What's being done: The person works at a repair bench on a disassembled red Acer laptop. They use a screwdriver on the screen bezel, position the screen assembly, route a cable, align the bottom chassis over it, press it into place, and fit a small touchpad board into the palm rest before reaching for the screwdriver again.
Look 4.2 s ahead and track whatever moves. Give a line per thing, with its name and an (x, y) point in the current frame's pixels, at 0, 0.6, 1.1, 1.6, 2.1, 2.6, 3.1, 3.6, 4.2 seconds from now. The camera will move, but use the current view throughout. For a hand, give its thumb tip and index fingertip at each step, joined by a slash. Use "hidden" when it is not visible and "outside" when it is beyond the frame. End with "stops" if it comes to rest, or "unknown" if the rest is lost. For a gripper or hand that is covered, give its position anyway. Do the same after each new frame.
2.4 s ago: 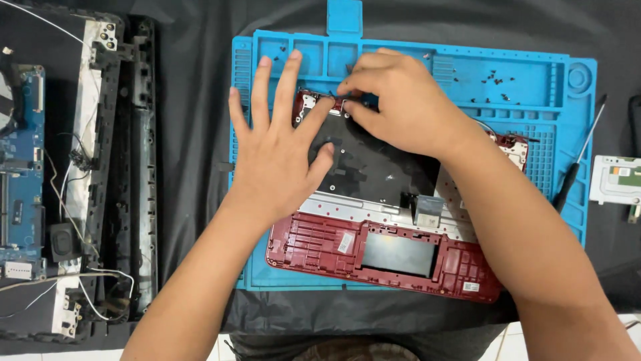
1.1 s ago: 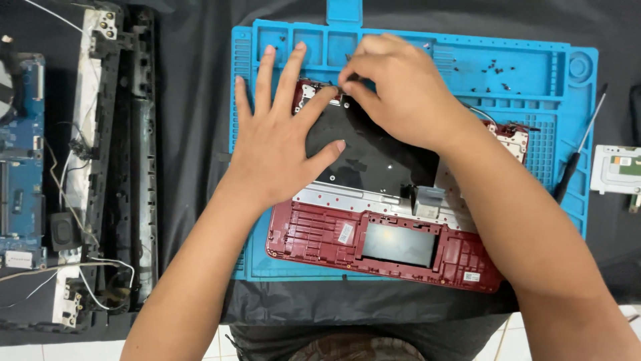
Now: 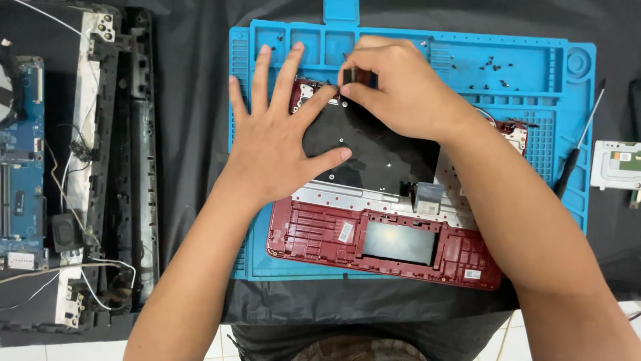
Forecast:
black display cable with silver connector: (353, 76) (348, 74) (350, 99) (339, 74) (335, 85) (331, 95) (327, 105) (333, 105) (333, 105)
left hand: (347, 154)/(332, 89) (336, 144)/(327, 93) (333, 141)/(327, 94) (323, 139)/(321, 94) (324, 126)/(321, 112) (327, 130)/(325, 109) (332, 135)/(327, 112) (335, 142)/(329, 111) (333, 143)/(328, 110)
right hand: (344, 91)/(346, 83) (343, 88)/(353, 89) (346, 113)/(344, 97) (337, 92)/(347, 95) (365, 108)/(333, 97) (339, 95)/(337, 86) (348, 95)/(342, 88) stops

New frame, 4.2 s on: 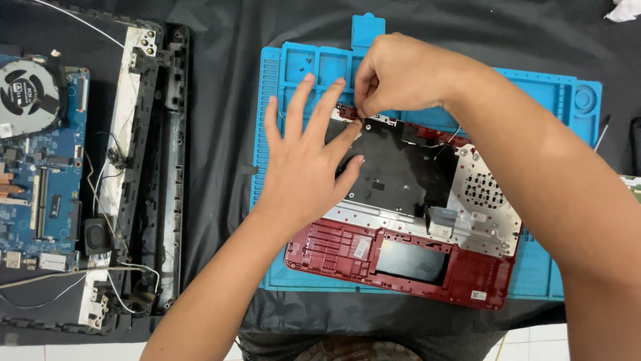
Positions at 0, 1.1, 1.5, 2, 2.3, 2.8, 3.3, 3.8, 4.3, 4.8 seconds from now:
left hand: (357, 161)/(356, 129) (348, 146)/(348, 123) (345, 141)/(342, 126) (343, 139)/(336, 139) (344, 138)/(337, 140) (348, 137)/(339, 139) (348, 139)/(344, 130) (349, 138)/(344, 132) (341, 141)/(335, 138) (346, 148)/(340, 151)
right hand: (371, 115)/(366, 110) (371, 114)/(366, 105) (369, 119)/(365, 109) (374, 110)/(374, 108) (373, 112)/(374, 111) (373, 112)/(372, 108) (371, 116)/(374, 110) (367, 120)/(377, 102) (367, 122)/(381, 104) (364, 117)/(375, 104)

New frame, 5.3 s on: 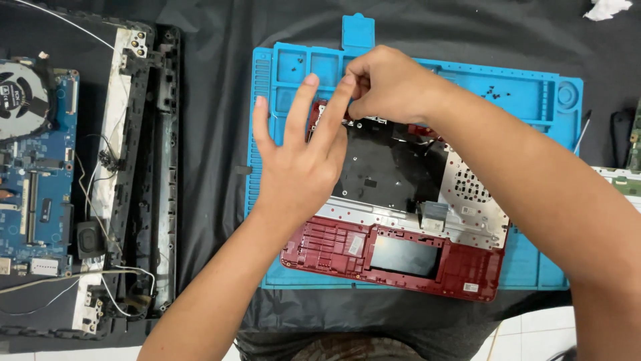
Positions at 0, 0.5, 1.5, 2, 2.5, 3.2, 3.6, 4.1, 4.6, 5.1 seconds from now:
red laptop palm rest assembly: (404, 198) (404, 198) (401, 205) (401, 202) (400, 197) (404, 193) (402, 184) stops
left hand: (332, 133)/(329, 135) (330, 137)/(323, 141) (318, 135)/(313, 121) (309, 135)/(309, 107) (311, 137)/(312, 105) (310, 137)/(305, 100) (397, 202)/(396, 160) (470, 291)/(497, 218) (483, 302)/(509, 221) (348, 176)/(329, 118)
right hand: (352, 112)/(359, 101) (358, 120)/(367, 106) (458, 315)/(492, 258) (464, 303)/(505, 247) (468, 302)/(500, 249) (488, 290)/(516, 252) (519, 169)/(554, 122) (511, 171)/(531, 144) (521, 166)/(536, 144) (568, 146)/(578, 138)

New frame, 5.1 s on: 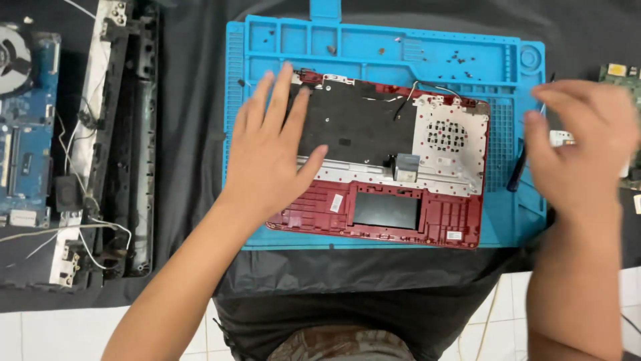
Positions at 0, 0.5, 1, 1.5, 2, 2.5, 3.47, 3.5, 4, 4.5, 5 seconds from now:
touchpad with green circuit board: (563, 138) (563, 138) (563, 138) (563, 138) (563, 138) (563, 138) (563, 138) (563, 138) (563, 138) (563, 138) (604, 161)
left hand: (322, 148)/(300, 93) (327, 159)/(300, 100) (325, 160)/(299, 103) (324, 160)/(299, 109) (297, 131)/(281, 98) (290, 126)/(280, 109) (290, 138)/(297, 123) (289, 136)/(295, 122) (299, 143)/(275, 149) (301, 146)/(281, 138) (346, 199)/(347, 177)
right hand: (525, 113)/(532, 103) (336, 70)/(323, 50) (321, 88)/(290, 74) (321, 93)/(288, 81) (438, 116)/(438, 75) (448, 253)/(486, 201) (490, 182)/(506, 148) (491, 174)/(504, 142) (483, 170)/(498, 154) (494, 173)/(510, 160) (599, 187)/(631, 140)

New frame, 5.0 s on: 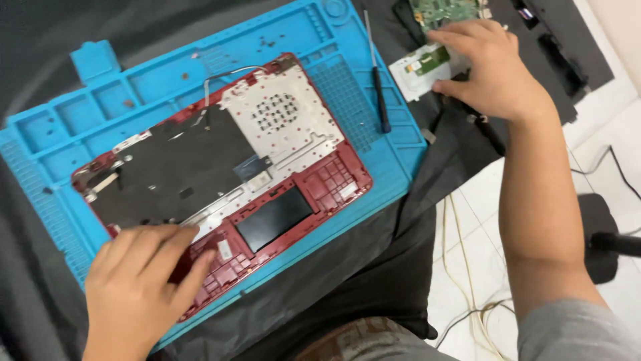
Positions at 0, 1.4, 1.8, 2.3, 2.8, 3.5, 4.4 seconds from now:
red laptop palm rest assembly: (225, 183) (231, 175) (234, 170) (201, 203) (199, 192) (221, 190) (220, 177)
touchpad with green circuit board: (429, 67) (333, 228) (303, 215) (284, 243) (418, 216) (387, 214) (283, 210)
left hand: (208, 250)/(191, 232) (257, 275)/(248, 241) (256, 280)/(249, 245) (246, 307)/(235, 281) (249, 301)/(237, 278) (252, 281)/(248, 251) (237, 293)/(235, 262)
right hand: (439, 91)/(433, 38) (350, 225)/(330, 214) (323, 271)/(311, 197) (321, 280)/(308, 228) (456, 218)/(441, 200) (414, 221)/(399, 196) (302, 260)/(284, 223)

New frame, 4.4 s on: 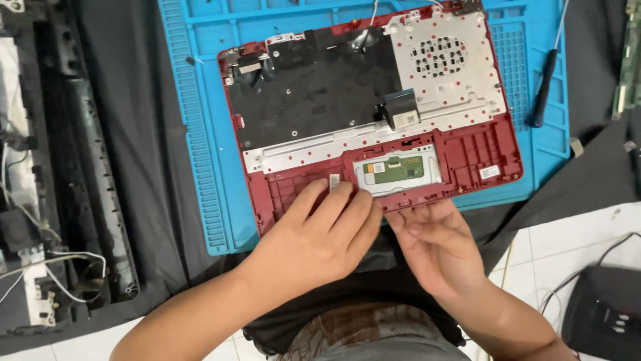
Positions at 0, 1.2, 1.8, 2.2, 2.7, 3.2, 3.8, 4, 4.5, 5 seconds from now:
touchpad with green circuit board: (397, 171) (400, 172) (399, 174) (402, 174) (403, 174) (405, 171) (408, 166) (406, 168) (407, 170) (403, 173)
left hand: (357, 234)/(368, 204) (353, 234)/(367, 202) (346, 223)/(358, 187) (345, 224)/(358, 188) (347, 225)/(358, 187) (351, 228)/(361, 191) (353, 225)/(364, 192) (353, 226)/(364, 192) (352, 228)/(367, 186) (354, 226)/(376, 180)
right hand: (413, 230)/(408, 186) (413, 231)/(408, 180) (413, 230)/(394, 183) (421, 234)/(403, 203) (415, 240)/(399, 174) (411, 232)/(399, 179) (412, 238)/(395, 161) (414, 236)/(393, 166) (430, 251)/(403, 160) (444, 236)/(396, 164)

